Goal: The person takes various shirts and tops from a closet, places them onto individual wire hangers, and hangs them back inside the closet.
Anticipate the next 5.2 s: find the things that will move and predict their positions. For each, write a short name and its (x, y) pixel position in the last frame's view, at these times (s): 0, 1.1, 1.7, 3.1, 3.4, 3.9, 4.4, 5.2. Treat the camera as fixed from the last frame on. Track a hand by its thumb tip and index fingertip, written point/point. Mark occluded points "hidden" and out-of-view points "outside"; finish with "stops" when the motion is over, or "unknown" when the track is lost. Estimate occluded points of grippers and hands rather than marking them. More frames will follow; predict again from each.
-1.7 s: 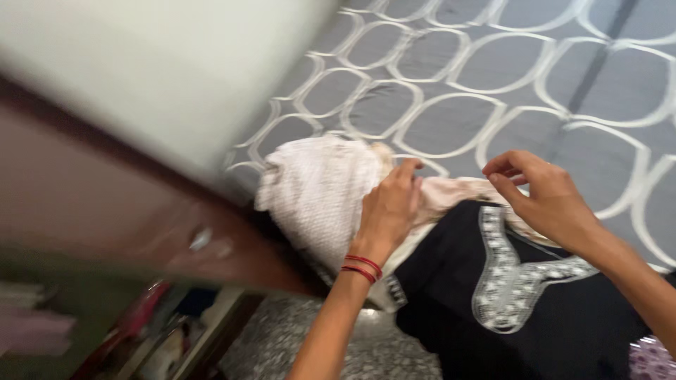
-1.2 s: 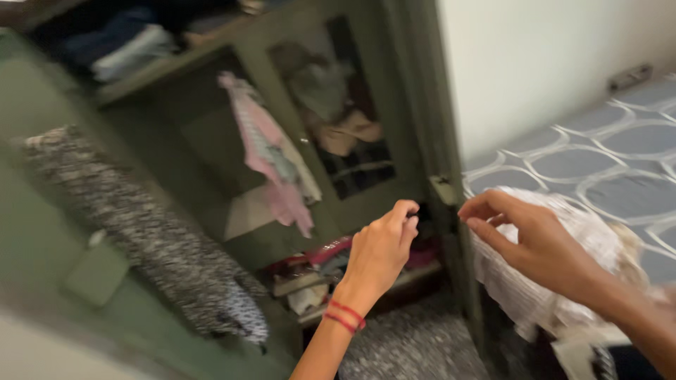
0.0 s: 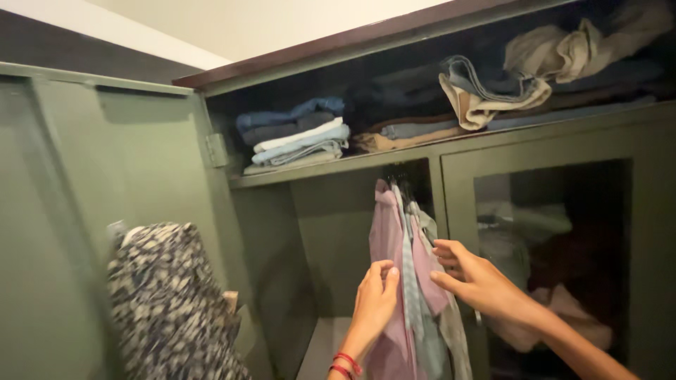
bunch of tops on wire hangers: (412, 296) (416, 244) (386, 257) outside outside outside outside outside
left hand: (394, 269)/(390, 264) (402, 176)/(396, 172) (385, 208)/(386, 217) outside outside unknown
right hand: (434, 274)/(434, 243) (397, 193)/(411, 194) (379, 230)/(392, 226) outside unknown

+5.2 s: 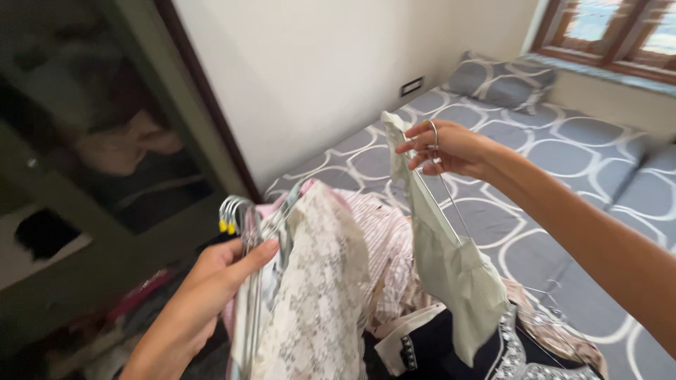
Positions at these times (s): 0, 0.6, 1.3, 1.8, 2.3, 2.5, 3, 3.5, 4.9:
bunch of tops on wire hangers: (277, 285) (299, 253) (343, 220) (341, 253) outside outside outside outside hidden
pale sage green top: (449, 259) (362, 217) (372, 271) stops
cream lace top: (317, 285) (324, 269) (353, 233) (369, 257) (476, 356) outside outside outside outside
pink puff-sleeve top: hidden hidden hidden (395, 317) outside outside outside outside outside
left hand: (270, 246)/(280, 260) (297, 210)/(298, 225) (330, 182)/(335, 199) (319, 186)/(325, 199) (320, 322)/(328, 331) outside outside outside unknown
right hand: (414, 145)/(409, 134) (347, 118)/(340, 124) (378, 123)/(371, 126) (340, 200)/(334, 205) (480, 238)/(468, 242) (548, 286)/(538, 288) outside unknown

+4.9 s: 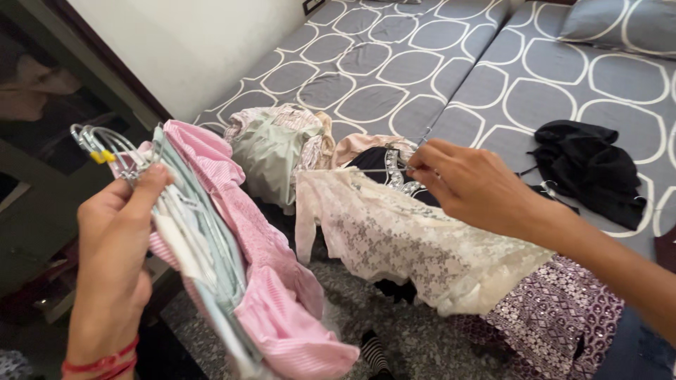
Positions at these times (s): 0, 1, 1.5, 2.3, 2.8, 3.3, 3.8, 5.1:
bunch of tops on wire hangers: (222, 248) (272, 244) (281, 251) (384, 181) (389, 207) (315, 288) (258, 348) outside
cream lace top: (417, 241) (472, 318) (478, 349) (504, 257) stops
pink puff-sleeve top: (259, 253) (321, 260) (326, 259) (385, 222) (398, 237) (404, 287) (456, 297) outside
mint ruffled top: (217, 232) (273, 228) (283, 236) (385, 177) (386, 195) (325, 294) (271, 335) outside
left hand: (156, 170)/(172, 177) (235, 170)/(247, 168) (253, 175)/(264, 176) (360, 143)/(361, 146) (357, 155)/(361, 158) (280, 223)/(291, 223) (218, 283)/(237, 282) (325, 311)/(325, 297)
right hand: (416, 177)/(422, 170) (491, 258)/(493, 250) (516, 296)/(522, 289) (563, 178)/(566, 167) (404, 182)/(392, 185) (395, 224)/(390, 224) (500, 215)/(487, 218) (600, 349)/(592, 357)

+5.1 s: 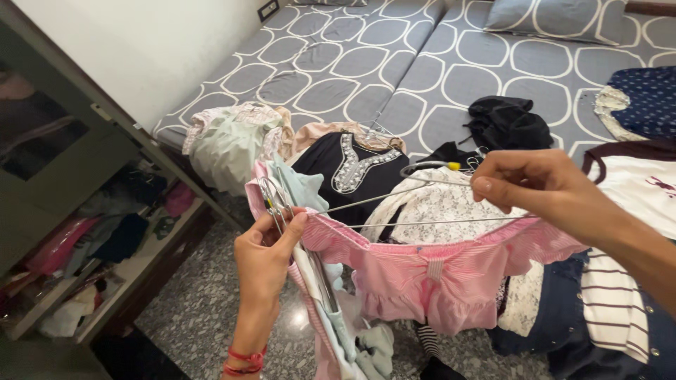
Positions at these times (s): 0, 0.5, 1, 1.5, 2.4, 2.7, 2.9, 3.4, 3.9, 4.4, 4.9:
bunch of tops on wire hangers: (317, 280) (331, 277) (308, 256) (319, 238) (369, 211) (366, 245) (362, 276) (333, 304) (285, 269) (245, 250) (189, 227)
pink puff-sleeve top: (433, 269) (434, 279) (450, 273) (451, 237) (468, 230) stops
mint ruffled top: (327, 285) (336, 284) (313, 268) (312, 263) (360, 249) (375, 279) (404, 296) (393, 296) (350, 302) (319, 248) (277, 166)
blue and white striped polo: hidden hidden hidden hidden hidden hidden hidden hidden hidden (247, 240) (196, 220)
pink collared shirt: hidden hidden hidden hidden hidden hidden hidden hidden hidden (241, 274) (182, 246)
left hand: (301, 217)/(301, 212) (303, 223)/(304, 215) (276, 209)/(276, 207) (291, 211)/(290, 214) (338, 193)/(343, 197) (345, 219)/(349, 218) (350, 241)/(355, 245) (328, 272)/(335, 288) (297, 269)/(303, 284) (219, 228)/(238, 243) (149, 210)/(173, 224)
right hand: (479, 187)/(481, 203) (489, 215)/(489, 230) (508, 217)/(507, 230) (502, 161)/(504, 170) (390, 191)/(381, 192) (373, 226)/(366, 227) (394, 232)/(386, 232) (361, 257)/(356, 257) (296, 263)/(300, 266) (279, 172)/(281, 173) (222, 82)/(199, 68)

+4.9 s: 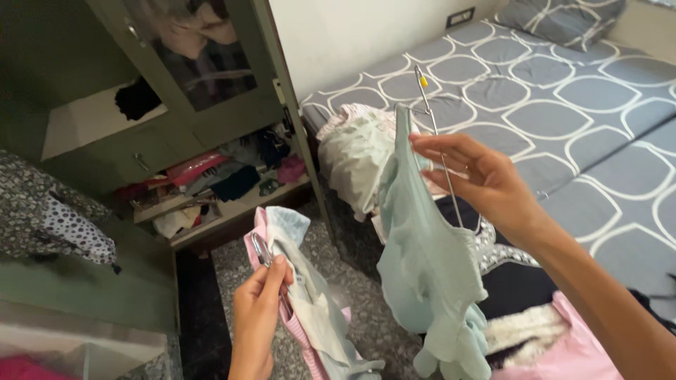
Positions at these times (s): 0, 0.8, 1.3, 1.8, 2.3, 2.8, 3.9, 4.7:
bunch of tops on wire hangers: (306, 301) (292, 211) (316, 185) (328, 165) (325, 194) (355, 177) hidden hidden
mint ruffled top: (428, 264) (376, 157) (415, 144) (379, 128) (376, 161) (375, 151) stops
blue and white striped polo: (317, 296) (313, 220) (346, 191) (355, 174) (333, 194) (370, 171) (368, 172) (595, 373)
pink collared shirt: (290, 322) (299, 240) (325, 210) (325, 186) (295, 220) (356, 218) (342, 220) (407, 243)
left hand: (279, 260)/(292, 285) (279, 177)/(294, 185) (309, 157)/(320, 160) (338, 157)/(344, 161) (338, 181)/(341, 184) (343, 172)/(347, 172) (324, 159)/(336, 166) (481, 234)/(500, 219)
right hand: (440, 172)/(424, 146) (387, 63)/(386, 61) (389, 26)/(390, 30) (373, 24)/(375, 25) (417, 75)/(407, 67) (381, 96)/(374, 95) (385, 135)/(386, 124) outside

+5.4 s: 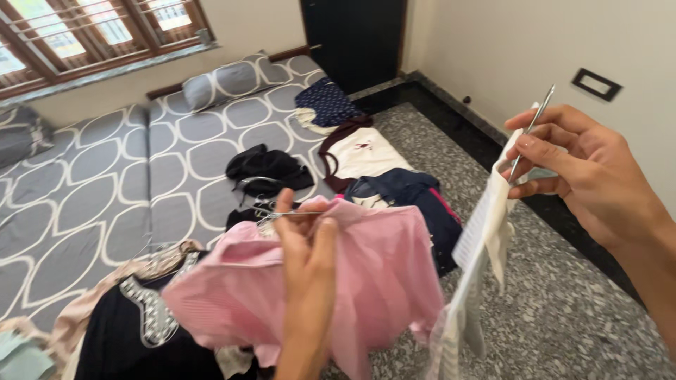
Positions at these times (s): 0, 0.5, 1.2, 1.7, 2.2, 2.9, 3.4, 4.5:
blue and white striped polo: (481, 264) (550, 225) (502, 133) (497, 72) (494, 56) (426, 39) (441, 27) (395, 105)
pink collared shirt: (327, 285) (417, 276) (391, 255) (405, 223) stops
left hand: (326, 220)/(291, 191) (444, 221)/(420, 203) (411, 171)/(402, 173) (502, 91)/(492, 90) (486, 63)/(478, 61) (443, 54)/(439, 53) (443, 49)/(438, 48) (367, 116)/(363, 120)
right hand: (526, 140)/(511, 131) (599, 161)/(591, 152) (524, 98)/(522, 97) (506, 45)/(501, 50) (474, 23)/(471, 30) (431, 27)/(427, 33) (423, 22)/(423, 27) (357, 93)/(356, 96)

